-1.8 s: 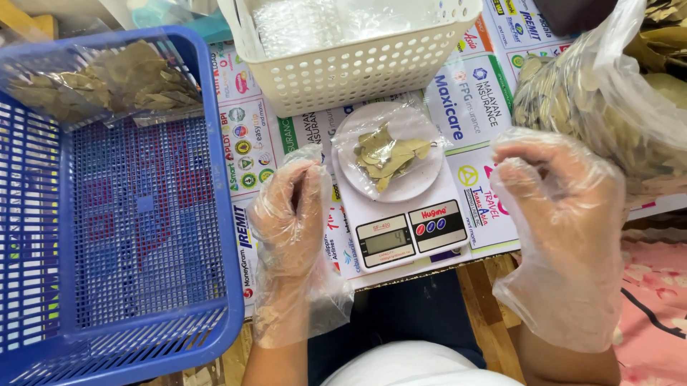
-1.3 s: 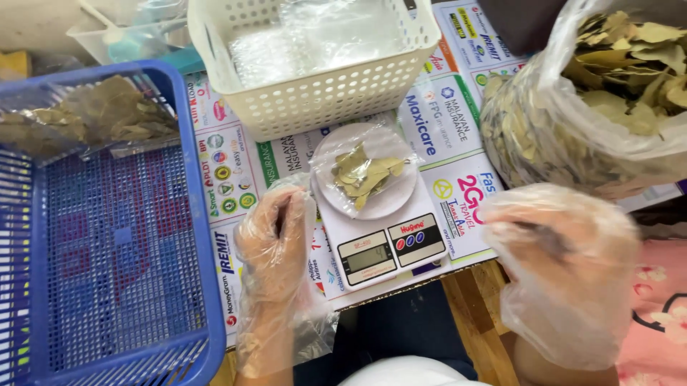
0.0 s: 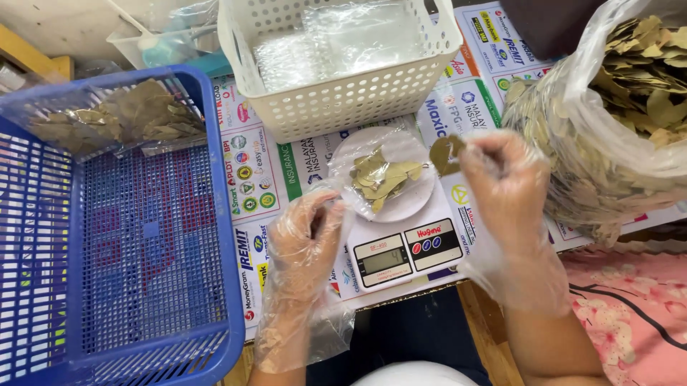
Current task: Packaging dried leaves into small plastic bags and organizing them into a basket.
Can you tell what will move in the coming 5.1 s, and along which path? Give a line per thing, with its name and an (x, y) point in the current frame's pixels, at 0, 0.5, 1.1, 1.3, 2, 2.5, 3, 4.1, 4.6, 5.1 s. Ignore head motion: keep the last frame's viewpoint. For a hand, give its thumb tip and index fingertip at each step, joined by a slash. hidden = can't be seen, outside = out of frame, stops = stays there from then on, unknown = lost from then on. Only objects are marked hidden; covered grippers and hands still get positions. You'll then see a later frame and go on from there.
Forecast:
round olive dried leaf: (447, 154) (438, 126) (423, 143) (417, 149) (406, 155) (406, 155) hidden hidden hidden hidden
left hand: (342, 205)/(340, 195) (351, 208)/(339, 189) (376, 214)/(355, 190) (373, 212)/(354, 190) (362, 207)/(348, 190) (346, 203)/(333, 184) (325, 201)/(317, 184) (328, 197)/(324, 188) (331, 201)/(329, 190) (337, 200)/(333, 187)
right hand: (459, 152)/(464, 148) (445, 121)/(447, 109) (436, 130)/(431, 126) (424, 137)/(427, 131) (433, 142)/(427, 119) (439, 161)/(436, 151) (464, 143)/(450, 142) unknown

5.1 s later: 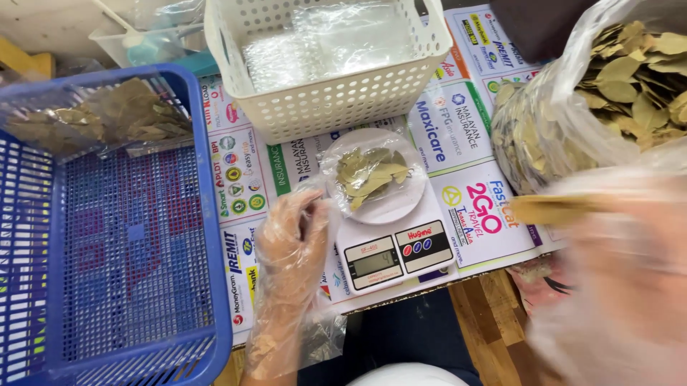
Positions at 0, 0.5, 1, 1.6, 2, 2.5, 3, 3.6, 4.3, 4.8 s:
small clear bag of dried leaves: (370, 175) (370, 175) (372, 173) (363, 170) (363, 170) (363, 170) (365, 175) (365, 176) (400, 220) (369, 228)
tan dried leaf: (550, 209) (425, 139) (404, 155) hidden hidden hidden hidden hidden hidden hidden
left hand: (327, 205)/(323, 192) (357, 217)/(336, 188) (356, 211)/(340, 185) (323, 209)/(312, 193) (313, 206)/(308, 198) (328, 204)/(317, 189) (350, 212)/(332, 181) (333, 204)/(322, 183) (380, 241)/(380, 216) (339, 224)/(346, 220)
right hand: (512, 202)/(503, 191) (453, 136)/(462, 158) (413, 148)/(411, 150) (448, 151)/(455, 128) (458, 176)/(463, 153) (448, 166)/(448, 143) (420, 168)/(411, 154) (434, 155)/(431, 148) (448, 264)/(432, 223) (607, 97)/(638, 39)

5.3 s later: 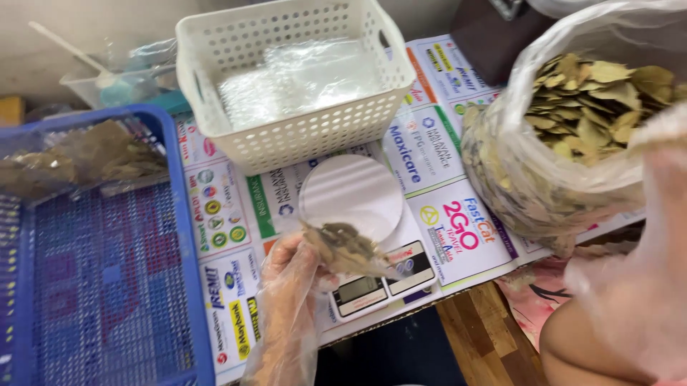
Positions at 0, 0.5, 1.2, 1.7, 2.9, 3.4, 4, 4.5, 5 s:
small clear bag of dried leaves: (346, 250) (357, 236) (353, 223) (362, 206) (362, 206) (362, 206) (362, 206) (361, 208) (352, 212)
small olive dried leaf: hidden hidden hidden hidden hidden hidden hidden (409, 184) (381, 195)
left hand: (313, 247)/(321, 244) (317, 245)/(323, 240) (315, 247)/(315, 227) (294, 253)/(292, 240) (305, 257)/(307, 244) (309, 259)/(310, 247) (317, 259)/(316, 242) (341, 266)/(337, 242) (321, 251)/(316, 231)
right hand: (584, 247)/(594, 223) (408, 224)/(414, 206) (387, 227)/(381, 216) (432, 196)/(430, 187) (579, 318)/(526, 295) (557, 90)/(546, 71) (497, 218)/(489, 205) (415, 174)/(408, 172) (410, 172)/(404, 167)

